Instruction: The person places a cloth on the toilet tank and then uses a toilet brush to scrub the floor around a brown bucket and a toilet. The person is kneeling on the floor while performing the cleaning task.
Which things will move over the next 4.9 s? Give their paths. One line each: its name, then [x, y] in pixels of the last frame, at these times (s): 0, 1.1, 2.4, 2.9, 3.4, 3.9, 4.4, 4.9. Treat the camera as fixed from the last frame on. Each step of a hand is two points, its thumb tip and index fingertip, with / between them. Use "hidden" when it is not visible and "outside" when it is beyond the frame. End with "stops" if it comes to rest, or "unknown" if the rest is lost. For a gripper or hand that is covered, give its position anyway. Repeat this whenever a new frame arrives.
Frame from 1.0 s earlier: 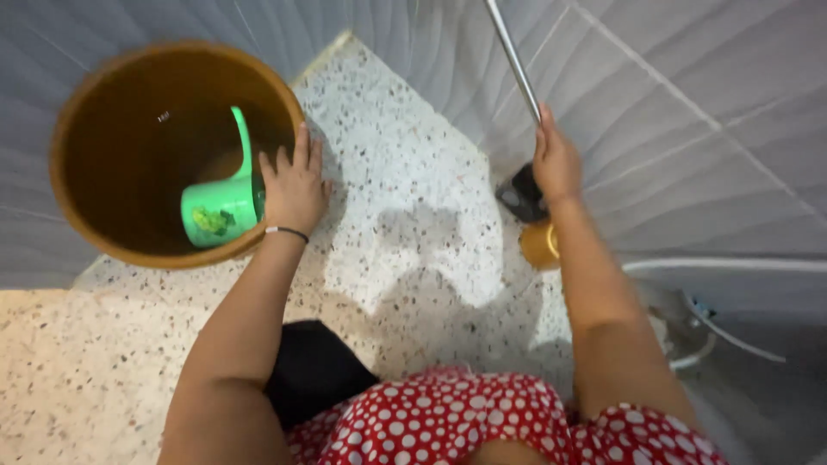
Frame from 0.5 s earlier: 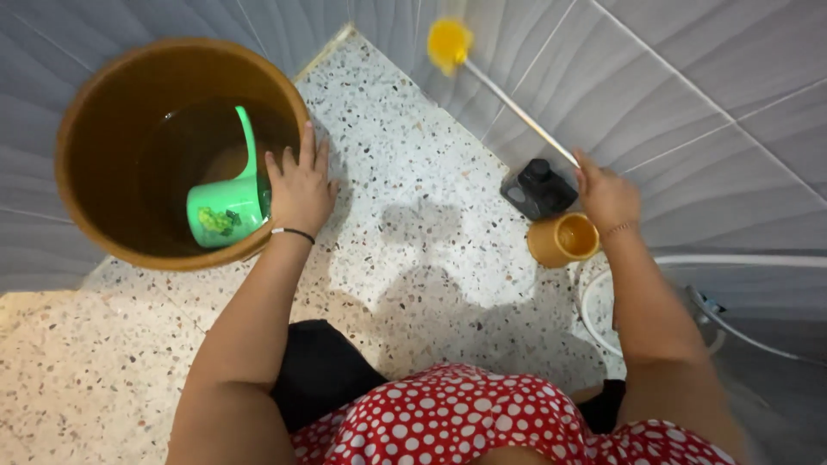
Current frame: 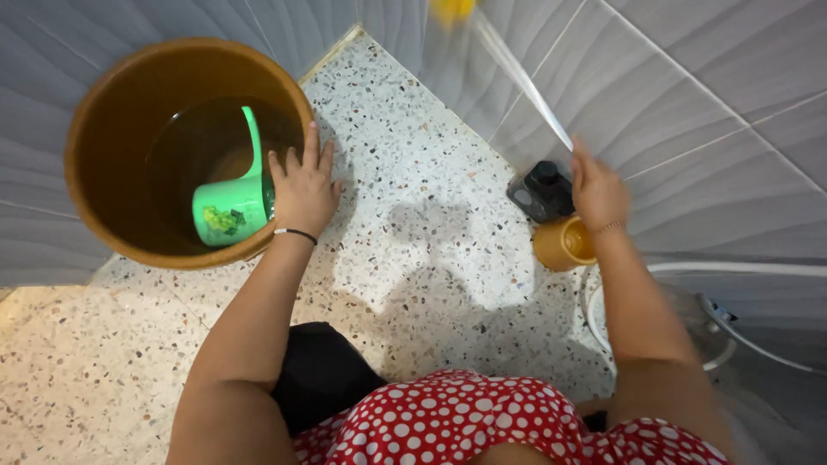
yellow toilet brush with metal handle: [523, 81] hidden [704, 211] stops
left hand: [340, 186]/[329, 146] [358, 181]/[345, 147] [350, 187]/[337, 147] [336, 182]/[317, 128] unknown

